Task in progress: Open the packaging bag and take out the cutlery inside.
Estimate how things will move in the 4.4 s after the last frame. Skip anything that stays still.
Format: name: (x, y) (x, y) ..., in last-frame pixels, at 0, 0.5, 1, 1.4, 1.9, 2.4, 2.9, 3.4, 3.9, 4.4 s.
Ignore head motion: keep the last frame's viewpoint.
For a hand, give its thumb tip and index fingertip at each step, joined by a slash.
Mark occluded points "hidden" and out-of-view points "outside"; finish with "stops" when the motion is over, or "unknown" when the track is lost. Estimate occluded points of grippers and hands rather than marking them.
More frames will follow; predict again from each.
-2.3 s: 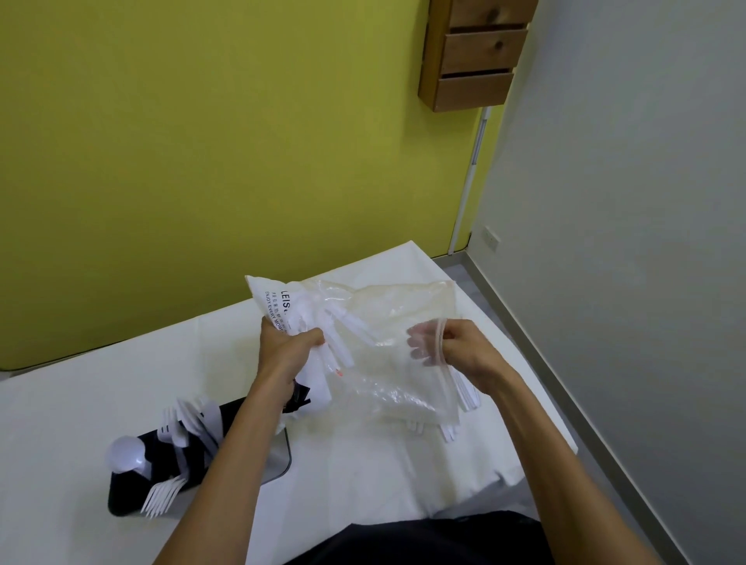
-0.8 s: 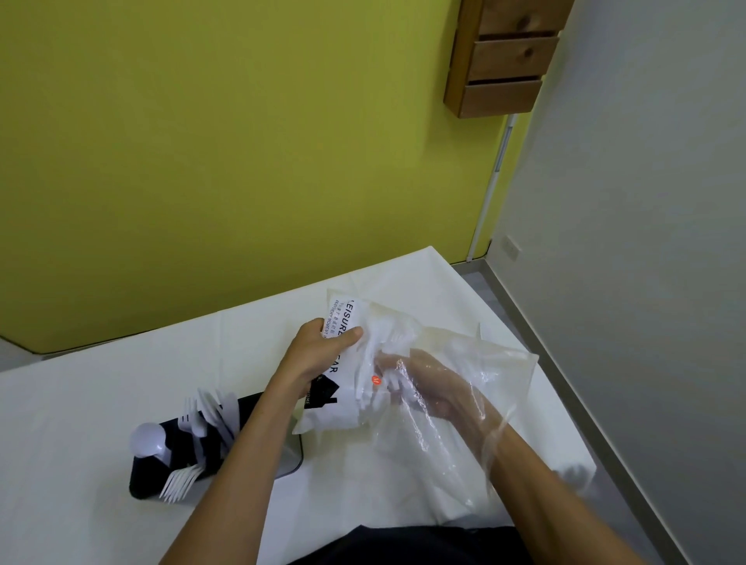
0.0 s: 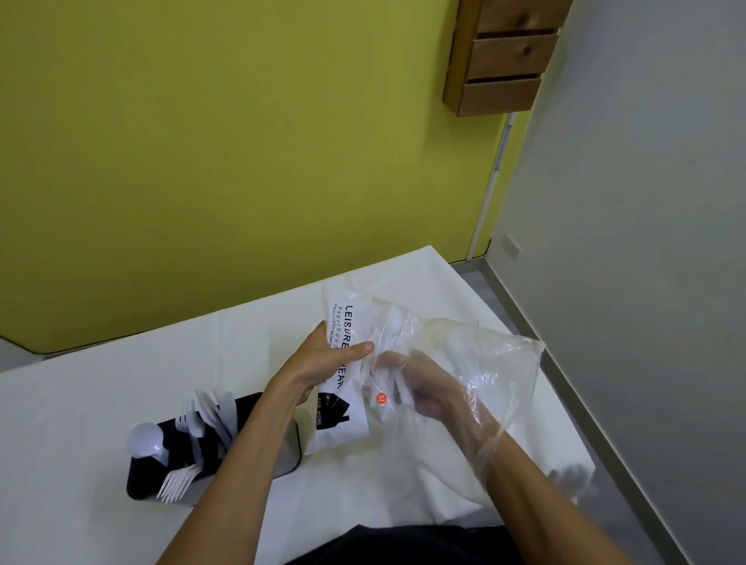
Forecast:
clear plastic packaging bag: (420, 384) (401, 376) (357, 343) (324, 323) (351, 340) (425, 389) (434, 398) (435, 411) (432, 399) (438, 397)
bunch of white plastic cutlery: (394, 367) (407, 372) (470, 365) (461, 380) (450, 366) stops
small handful of white plastic cutlery: hidden hidden (302, 345) (278, 318) (294, 335) (372, 365) (375, 369) (384, 377) (380, 360) (399, 357)
left hand: (372, 347)/(361, 332) (351, 347)/(334, 332) (298, 327)/(282, 310) (273, 306)/(260, 292) (293, 319)/(289, 308) (345, 313)/(368, 329) (354, 306)/(373, 337) (359, 321)/(381, 337) (335, 320)/(357, 335) (338, 330)/(350, 338)
right hand: (375, 373)/(363, 371) (385, 368)/(385, 364) (455, 364)/(452, 363) (432, 364)/(443, 356) (478, 331)/(463, 330) (392, 379)/(384, 371) (377, 338)/(375, 382) (365, 363)/(369, 375) (362, 351)/(363, 369) (378, 352)/(374, 355)

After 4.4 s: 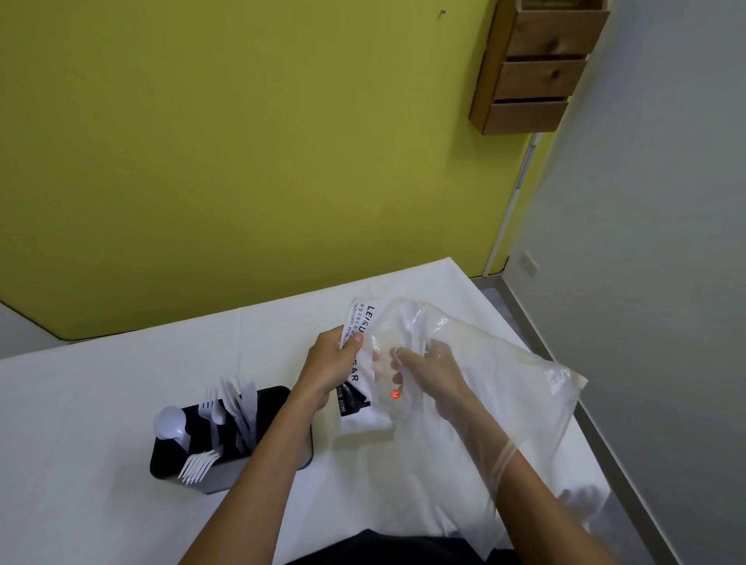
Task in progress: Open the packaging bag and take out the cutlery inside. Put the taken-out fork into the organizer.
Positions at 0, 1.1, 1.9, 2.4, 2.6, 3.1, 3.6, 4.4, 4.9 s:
clear plastic packaging bag: (455, 402) (355, 341) (298, 297) (93, 348) (64, 396) (37, 463) stops
small handful of white plastic cutlery: (417, 361) (451, 403) (368, 421) hidden hidden hidden hidden hidden hidden
left hand: (359, 331)/(369, 340) (276, 275)/(279, 291) (171, 262)/(189, 258) outside outside outside (160, 353)/(171, 336) (350, 410)/(361, 402) (352, 420)/(362, 409)
right hand: (396, 355)/(392, 358) (427, 380)/(425, 388) (372, 324)/(373, 332) (149, 319)/(152, 320) (72, 345)/(75, 349) (60, 407)/(66, 395) (199, 327)/(199, 314) (379, 424)/(381, 409) (396, 403)/(391, 399)

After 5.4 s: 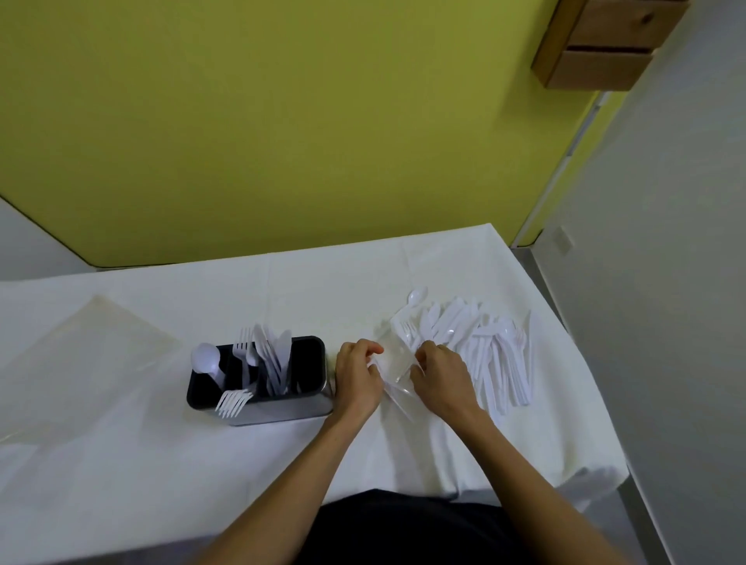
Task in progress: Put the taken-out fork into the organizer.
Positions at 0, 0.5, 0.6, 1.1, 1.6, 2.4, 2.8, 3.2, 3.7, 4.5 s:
bunch of white plastic forks: (387, 379) (375, 369) (378, 370) (373, 372) (380, 372) (373, 371) (387, 371) (373, 366) (374, 372) (387, 374)
left hand: (367, 365)/(379, 350) (355, 335)/(370, 331) (365, 338)/(381, 334) (380, 336)/(391, 335) (403, 320)/(398, 343) (378, 329)/(380, 337) (413, 320)/(407, 339) (377, 328)/(375, 331) (384, 327)/(381, 334) (389, 331)/(391, 336)
right hand: (421, 363)/(421, 362) (412, 351)/(415, 340) (407, 357)/(414, 341) (431, 349)/(439, 358) (419, 362)/(436, 372) (430, 374)/(441, 369) (417, 365)/(436, 373) (441, 359)/(442, 348) (433, 346)/(434, 341) (443, 353)/(456, 362)

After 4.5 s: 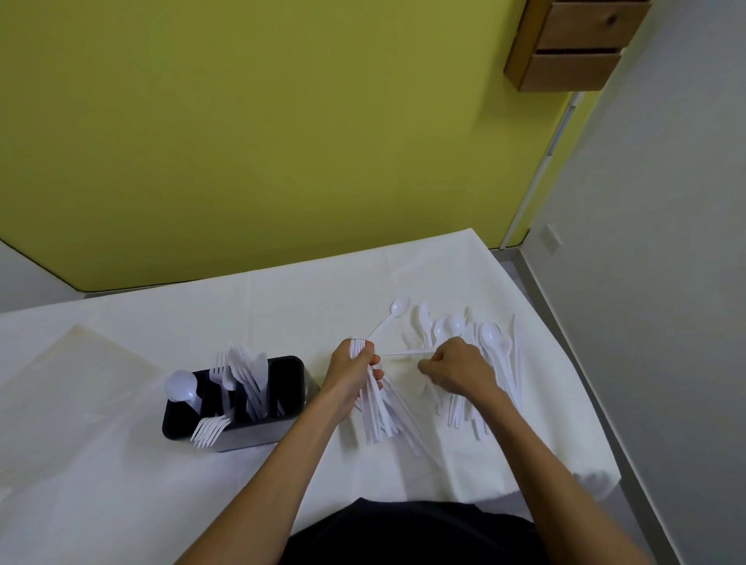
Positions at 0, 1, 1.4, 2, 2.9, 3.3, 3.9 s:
bunch of white plastic forks: (369, 390) (363, 375) (357, 375) (361, 378) (366, 375) (375, 352) (274, 329)
left hand: (370, 346)/(373, 351) (349, 335)/(352, 332) (355, 327)/(354, 338) (358, 331)/(360, 339) (363, 316)/(363, 335) (374, 304)/(378, 315) (234, 274)/(238, 300)
right hand: (426, 366)/(439, 376) (405, 372)/(403, 347) (433, 362)/(421, 357) (426, 343)/(434, 342) (417, 314)/(417, 319) (393, 332)/(403, 354) (308, 358)/(291, 351)

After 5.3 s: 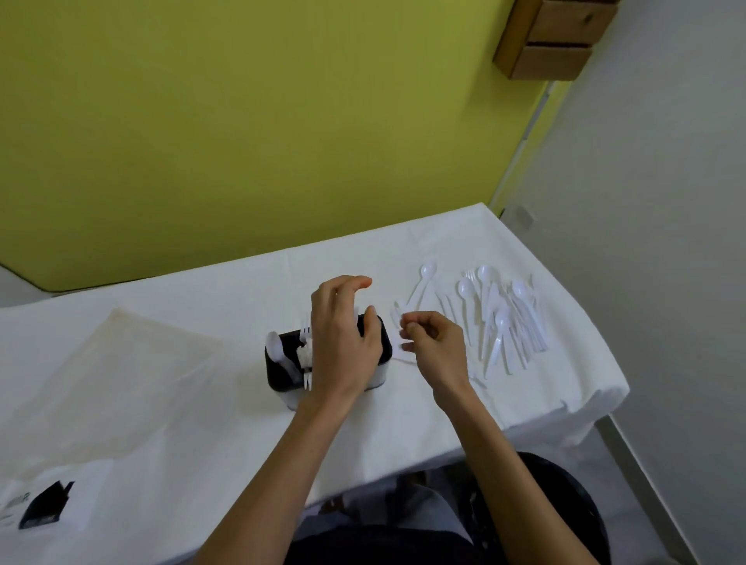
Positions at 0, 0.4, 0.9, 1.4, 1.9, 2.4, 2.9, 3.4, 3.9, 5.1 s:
bunch of white plastic forks: hidden hidden hidden hidden hidden (461, 319) (438, 329) (436, 332) (438, 331) (424, 318)
left hand: (363, 310)/(365, 282) (439, 307)/(453, 297) (456, 347)/(459, 334) (435, 332)/(434, 311) (442, 323)/(438, 312) (446, 298)/(460, 302) (433, 311)/(436, 298) (435, 312)/(444, 301) (450, 314)/(455, 306) (434, 303)/(436, 289)
right hand: (415, 328)/(404, 321) (485, 353)/(479, 338) (495, 313)/(496, 308) (480, 328)/(469, 317) (465, 310)/(468, 316) (490, 326)/(506, 308) (495, 327)/(498, 309) (493, 339)/(494, 336) (481, 317)/(487, 318) (469, 331)/(484, 332)

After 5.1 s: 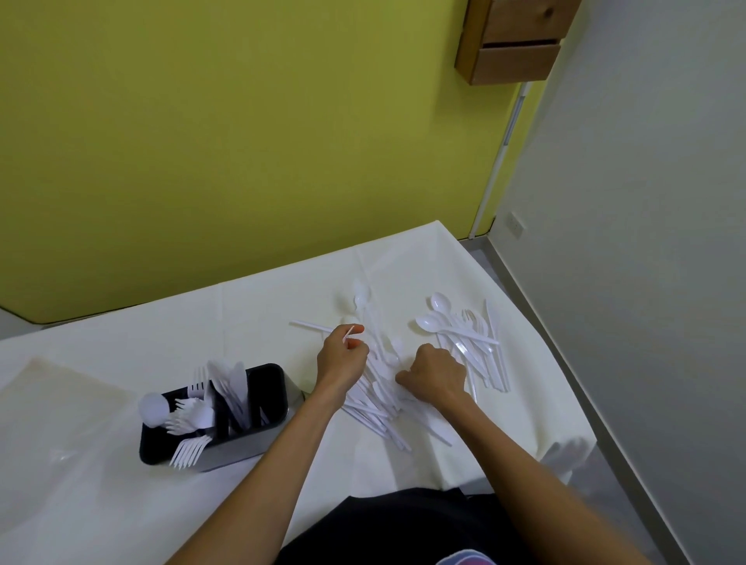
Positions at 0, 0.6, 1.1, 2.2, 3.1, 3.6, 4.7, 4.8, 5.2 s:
bunch of white plastic forks: (347, 361) (360, 365) (363, 375) (381, 372) (375, 375) (378, 362) (340, 360) (318, 354) (92, 399)
left hand: (358, 344)/(363, 327) (365, 326)/(378, 332) (372, 335)/(375, 340) (409, 322)/(404, 335) (393, 327)/(390, 335) (370, 333)/(369, 328) (323, 299)/(327, 325) (291, 285)/(291, 315) (66, 322)/(54, 367)
right hand: (405, 373)/(419, 375) (413, 349)/(423, 340) (449, 352)/(446, 338) (420, 360)/(419, 367) (401, 372)/(395, 380) (462, 341)/(474, 339) (394, 342)/(358, 346) (373, 338)/(345, 339) (247, 393)/(236, 399)

